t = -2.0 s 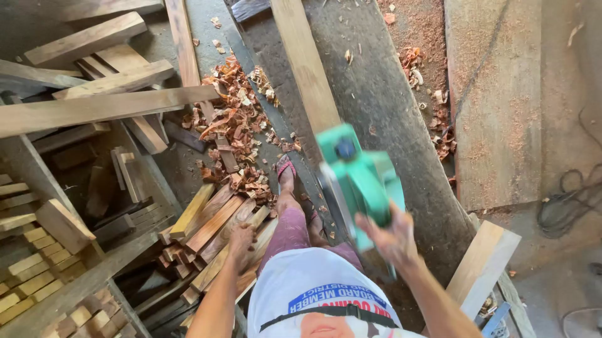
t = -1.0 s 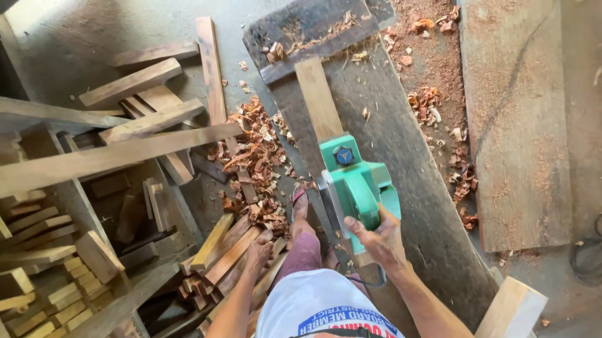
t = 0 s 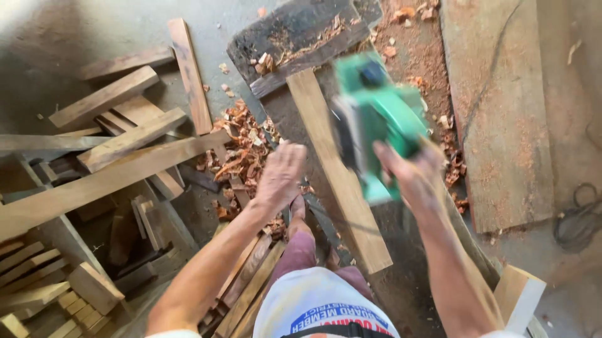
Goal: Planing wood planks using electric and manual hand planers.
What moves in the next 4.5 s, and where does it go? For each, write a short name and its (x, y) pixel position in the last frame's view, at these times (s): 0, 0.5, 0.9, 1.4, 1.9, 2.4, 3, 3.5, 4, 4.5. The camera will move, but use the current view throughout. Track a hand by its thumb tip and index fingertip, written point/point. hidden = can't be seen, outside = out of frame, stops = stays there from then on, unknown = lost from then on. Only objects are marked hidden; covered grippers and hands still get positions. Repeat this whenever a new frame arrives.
green electric planer: (381, 127) (512, 286) (455, 287) (410, 289) (392, 251) (374, 195) (335, 92) (347, 103) (457, 280) (462, 297)
short light wooden plank: (339, 171) (362, 194) (349, 174) (328, 126) (328, 126) (328, 126) (328, 126) (328, 126) (328, 126) (347, 157)
left hand: (284, 174)/(300, 146) (341, 190)/(341, 167) (364, 164)/(317, 147) (328, 152)/(309, 147) (279, 275)/(281, 284) (282, 256)/(284, 262) (272, 246)/(273, 249) (289, 221)/(287, 217) (352, 226)/(331, 216) (385, 227)/(341, 208)
right hand: (378, 149)/(385, 146) (525, 302)/(516, 300) (451, 320)/(458, 303) (407, 332)/(413, 321) (384, 291)/(390, 276) (361, 221)/(369, 211) (318, 106)/(329, 106) (337, 112)/(347, 113) (452, 293)/(457, 295) (455, 306)/(457, 304)

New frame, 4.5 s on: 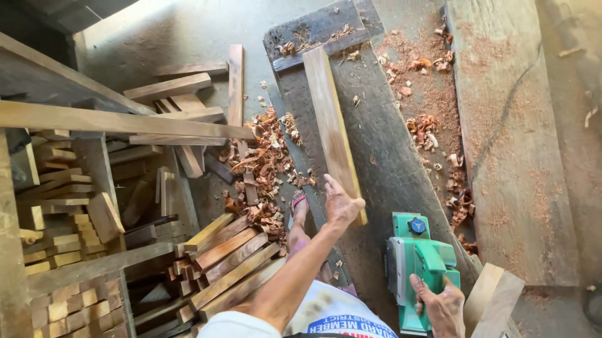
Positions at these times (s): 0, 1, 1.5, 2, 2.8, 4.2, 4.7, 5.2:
green electric planer: (422, 270) (372, 245) (353, 187) (324, 97) (356, 177) (307, 34) (426, 214) (459, 284)
short light wooden plank: (335, 136) (318, 108) (318, 108) (318, 108) (318, 108) (318, 108) (315, 103) (352, 161)
left hand: (359, 198)/(321, 173) (282, 208)/(283, 217) (268, 264)/(269, 270) (263, 236)/(266, 241) (264, 249)/(265, 253) (258, 202)/(259, 199) (341, 160)/(364, 140) (348, 155)/(311, 137)
right hand: (413, 276)/(418, 280) (364, 276)/(370, 263) (343, 212)/(350, 205) (312, 108)/(320, 109) (344, 201)/(351, 189) (295, 32)/(304, 43) (426, 222)/(433, 224) (469, 305)/(472, 302)

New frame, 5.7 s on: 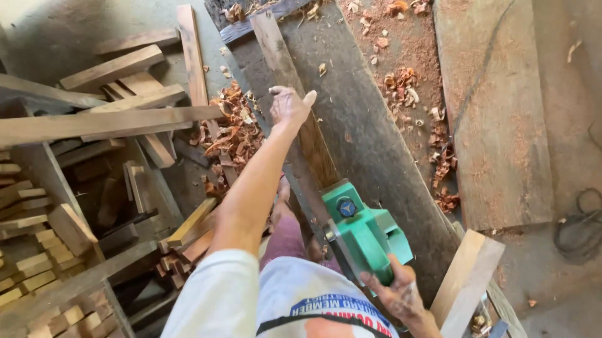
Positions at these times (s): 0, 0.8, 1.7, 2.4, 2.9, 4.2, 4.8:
green electric planer: (365, 237) (308, 141) (294, 91) (338, 186) (279, 67) (326, 175) (262, 39)
short light wooden plank: (301, 117) (274, 110) stops
left hand: (314, 92)/(269, 87) (248, 264)/(249, 270) (242, 236)/(247, 240) (251, 245)/(255, 246) (241, 247)/(245, 251) (252, 243)/(255, 245) (244, 235)/(247, 239)
right hand: (364, 276)/(375, 267) (295, 162)/(305, 156) (282, 107)/(292, 103) (328, 214)/(334, 204) (265, 77)/(272, 76) (315, 204)/(323, 198) (250, 49)/(261, 55)

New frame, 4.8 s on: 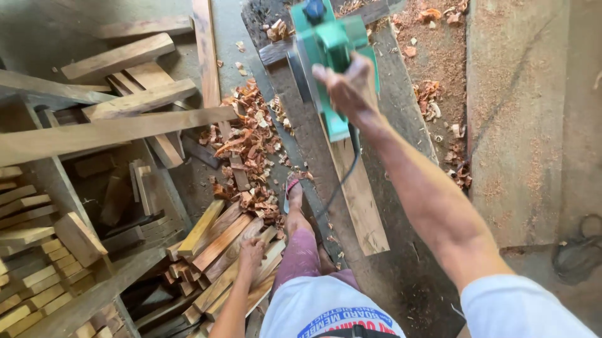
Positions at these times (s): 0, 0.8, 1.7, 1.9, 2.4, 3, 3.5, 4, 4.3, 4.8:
green electric planer: (333, 56) (504, 292) (413, 273) (407, 257) (370, 155) (349, 60) (402, 257) (381, 185) (351, 84) (357, 111)
short light wooden plank: (345, 158) (381, 188) (417, 185) (394, 163) stops
left hand: (262, 241)/(264, 244) (355, 168)/(365, 155) (359, 111)/(332, 117) (309, 158)/(307, 160) (260, 254)/(261, 260) (262, 239)/(266, 245) (270, 245)/(271, 249) (271, 244)/(271, 251) (261, 244)/(262, 249) (256, 234)/(260, 233)
right hand: (318, 68)/(327, 74) (497, 318)/(505, 315) (409, 313)/(415, 297) (400, 294)/(404, 274) (358, 177)/(365, 175) (334, 64)/(345, 78) (394, 299)/(400, 277) (365, 212)/(370, 199) (337, 93)/(342, 95) (343, 127)/(350, 122)

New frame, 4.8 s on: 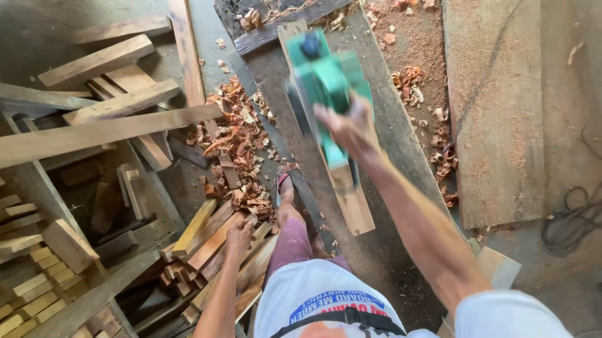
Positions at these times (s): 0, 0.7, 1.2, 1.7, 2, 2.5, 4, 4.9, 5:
green electric planer: (329, 91) (368, 207) (329, 85) (323, 17) (444, 211) (455, 262) (439, 258) (424, 249) (412, 242)
short light wooden plank: (342, 178) (342, 178) (342, 178) (342, 178) (334, 128) (382, 186) hidden (354, 184) (357, 180)
left hand: (248, 225)/(252, 224) (261, 240)/(263, 245) (258, 208)/(260, 211) (256, 156)/(251, 132) (332, 135)/(352, 116) (334, 142)/(314, 130) (297, 146)/(359, 170) (342, 159)/(309, 138) (350, 152)/(313, 131)
right hand: (317, 108)/(324, 103) (362, 244)/(368, 236) (314, 104)/(321, 97) (311, 37)/(318, 38) (443, 230)/(450, 226) (444, 274)/(450, 271) (431, 268)/(437, 269) (419, 269)/(426, 264) (407, 268)/(415, 261)

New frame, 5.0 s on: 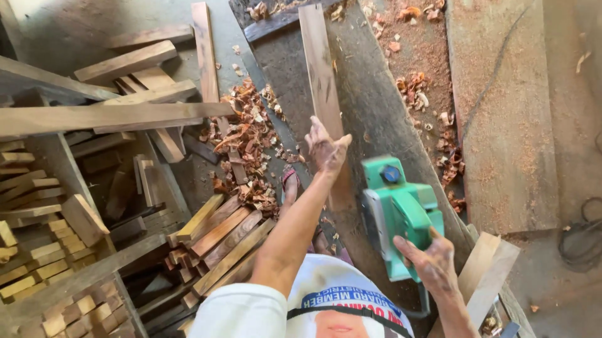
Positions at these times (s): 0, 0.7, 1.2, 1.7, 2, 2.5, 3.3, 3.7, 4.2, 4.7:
green electric planer: (402, 216) (362, 168) (328, 60) (370, 178) (371, 181) (338, 81) (363, 196) (338, 115) (338, 111) (367, 176)
short light wooden plank: (326, 108) (317, 57) stops
left hand: (344, 134)/(309, 115) (265, 250)/(265, 256) (261, 220)/(262, 219) (260, 240)/(262, 243) (263, 232)/(266, 235) (262, 231)/(263, 231) (266, 226)/(267, 227) (268, 220)/(269, 219) (287, 123)/(283, 118) (360, 158)/(346, 136)
right hand: (396, 241)/(406, 236) (350, 198)/(359, 186) (315, 76)/(324, 79) (361, 209)/(369, 199) (361, 214)/(369, 205) (325, 95)/(333, 97) (352, 232)/(361, 222) (324, 139)/(332, 137) (326, 131)/(333, 130) (351, 210)/(357, 196)

